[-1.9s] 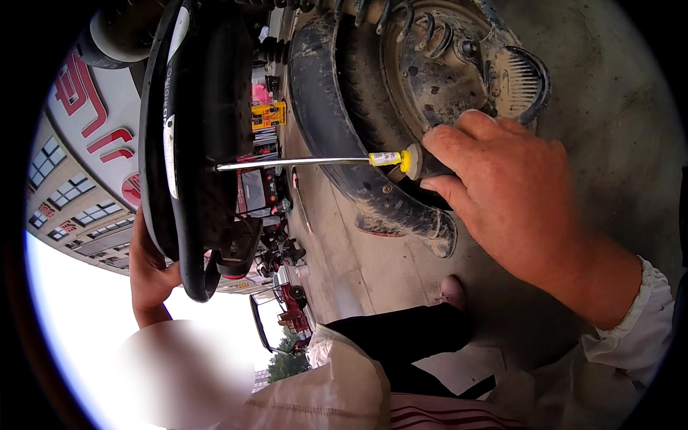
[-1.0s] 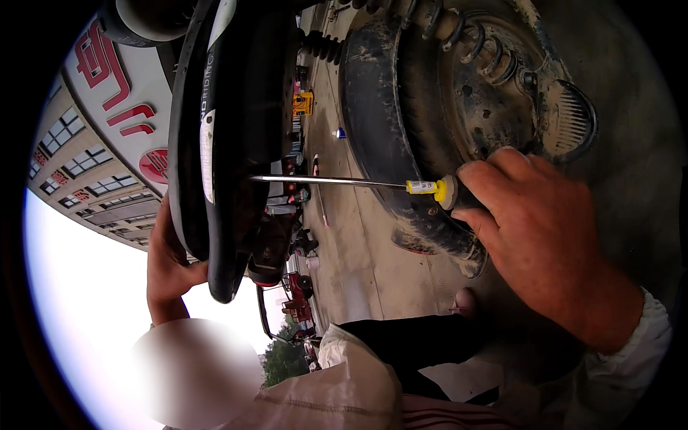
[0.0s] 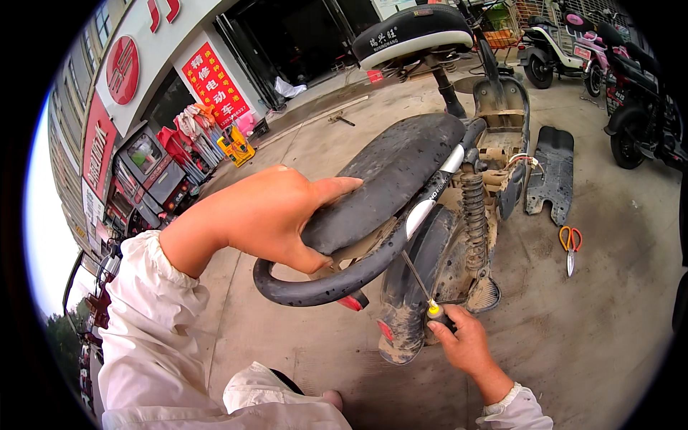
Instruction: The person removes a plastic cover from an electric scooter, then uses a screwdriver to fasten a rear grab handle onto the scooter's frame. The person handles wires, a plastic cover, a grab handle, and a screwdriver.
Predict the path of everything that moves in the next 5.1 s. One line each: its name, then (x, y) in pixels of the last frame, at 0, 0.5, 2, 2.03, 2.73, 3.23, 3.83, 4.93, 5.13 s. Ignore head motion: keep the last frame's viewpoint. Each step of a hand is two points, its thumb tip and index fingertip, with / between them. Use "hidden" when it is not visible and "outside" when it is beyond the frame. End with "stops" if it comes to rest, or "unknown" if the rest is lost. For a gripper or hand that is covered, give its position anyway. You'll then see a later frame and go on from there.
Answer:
yellow and grey screwdriver: (428, 299) (424, 299) (413, 279) (412, 279) (410, 282) (411, 287) (407, 293) (412, 281) (416, 279)
black oblong seat cushion: (389, 175) (385, 180) (397, 181) (398, 182) (385, 170) (390, 177) (384, 185) (400, 185) (403, 185)
left hand: (314, 259)/(355, 183) (311, 261)/(351, 185) (320, 256)/(365, 210) (321, 256)/(367, 215) (327, 244)/(342, 191) (335, 253)/(343, 187) (329, 254)/(349, 184) (343, 265)/(365, 184) (346, 265)/(368, 186)
right hand: (432, 325)/(438, 309) (428, 325)/(434, 311) (429, 312)/(441, 297) (428, 311)/(440, 297) (428, 317)/(437, 303) (425, 319)/(430, 309) (412, 320)/(429, 312) (422, 307)/(441, 299) (426, 306)/(444, 296)

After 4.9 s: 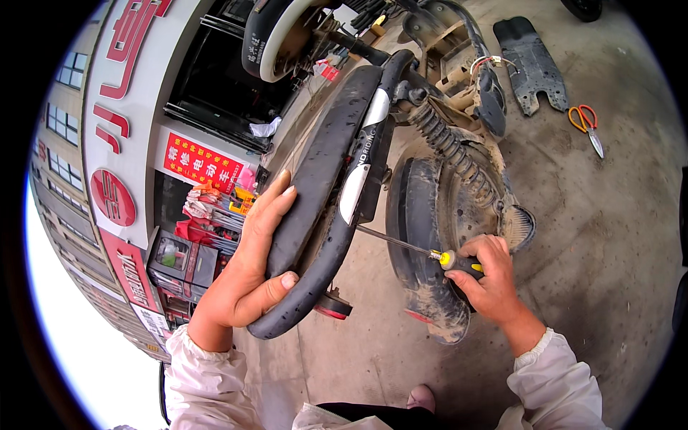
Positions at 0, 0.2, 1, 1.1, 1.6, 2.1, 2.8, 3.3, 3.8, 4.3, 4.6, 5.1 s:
left hand: (299, 281)/(291, 190) (301, 280)/(294, 189) (281, 195)/(306, 155) (287, 198)/(303, 154) (287, 207)/(289, 155) (286, 205)/(297, 153) (284, 195)/(306, 154) (284, 193)/(307, 154) (283, 193)/(307, 154) (282, 199)/(307, 154) stops
right hand: (449, 275)/(466, 256) (452, 272)/(468, 252) (449, 264)/(465, 244) (448, 265)/(467, 244) (445, 271)/(459, 252) (451, 261)/(454, 236) (494, 261)/(496, 240) (487, 278)/(494, 247) (496, 265)/(479, 265) (502, 260)/(479, 267) (492, 260)/(477, 263) (503, 255)/(481, 264)

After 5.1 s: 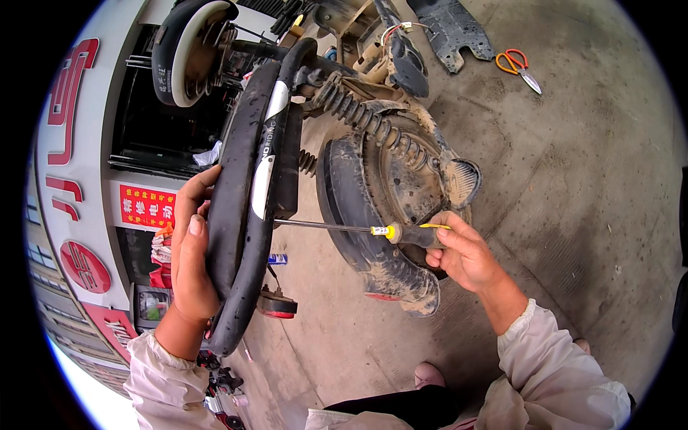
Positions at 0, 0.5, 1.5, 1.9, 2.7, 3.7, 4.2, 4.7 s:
right hand: (451, 212)/(431, 228) (443, 219)/(431, 232) (443, 217)/(429, 230) (440, 219)/(429, 232) (444, 212)/(432, 226) (437, 227)/(427, 241) (449, 211)/(428, 228) (439, 221)/(430, 237)

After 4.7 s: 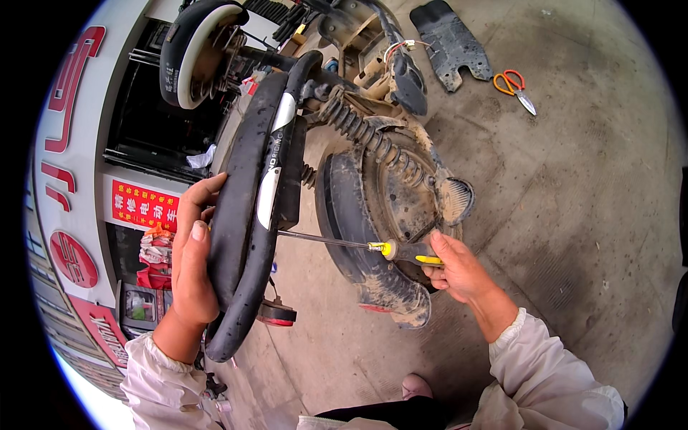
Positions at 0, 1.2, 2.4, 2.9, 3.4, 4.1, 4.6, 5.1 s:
left hand: (199, 221)/(226, 177) (198, 221)/(224, 176) (199, 223)/(224, 179) (200, 223)/(226, 182) (199, 223)/(224, 184) (199, 221)/(225, 182) (199, 219)/(216, 179) (233, 285)/(206, 217)

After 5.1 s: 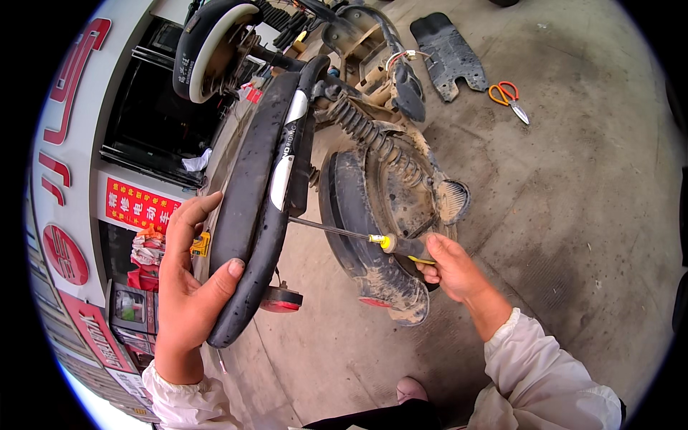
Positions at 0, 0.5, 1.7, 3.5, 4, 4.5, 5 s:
left hand: (243, 265)/(218, 201) (249, 297)/(213, 221) (247, 290)/(217, 213) (230, 249)/(214, 197) (235, 250)/(216, 198) (240, 250)/(221, 201) (240, 249)/(224, 195)
right hand: (427, 241)/(420, 247) (435, 233)/(422, 245) (432, 241)/(423, 242) (420, 247)/(411, 246) (417, 263)/(414, 242) (421, 253)/(415, 236) (421, 253)/(415, 234)

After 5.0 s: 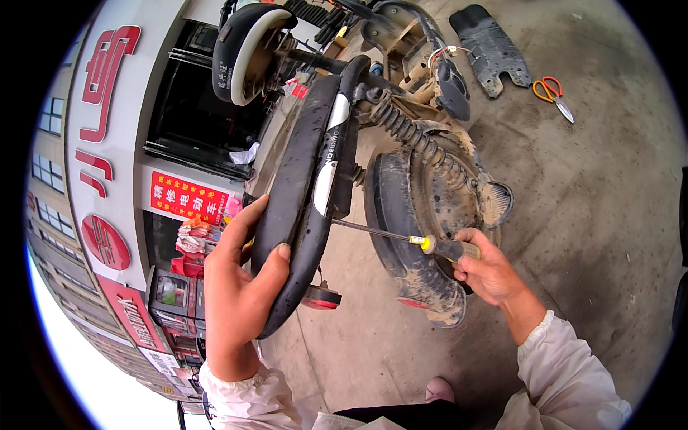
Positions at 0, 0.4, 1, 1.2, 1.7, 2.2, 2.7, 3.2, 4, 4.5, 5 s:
yellow and grey screwdriver: (406, 238) (406, 235) (410, 237) (408, 241) (415, 242) (408, 238) (408, 238) (403, 237) (400, 241) (396, 249) (400, 250)
left hand: (280, 250)/(266, 200) (277, 250)/(266, 197) (283, 252)/(269, 196) (280, 253)/(267, 197) (286, 253)/(271, 202) (285, 251)/(270, 198) (281, 249)/(269, 197) (274, 249)/(267, 199) (293, 183)/(271, 198) (280, 165)/(289, 144) (279, 164)/(293, 144)
right hand: (460, 258)/(455, 237) (461, 250)/(455, 235) (462, 248)/(460, 240) (464, 246)/(459, 246) (472, 237)/(460, 249) (472, 231)/(451, 251) (470, 229)/(455, 254) (466, 224)/(458, 251) (458, 259)/(458, 249) (464, 245)/(454, 256) (464, 249)/(454, 259)

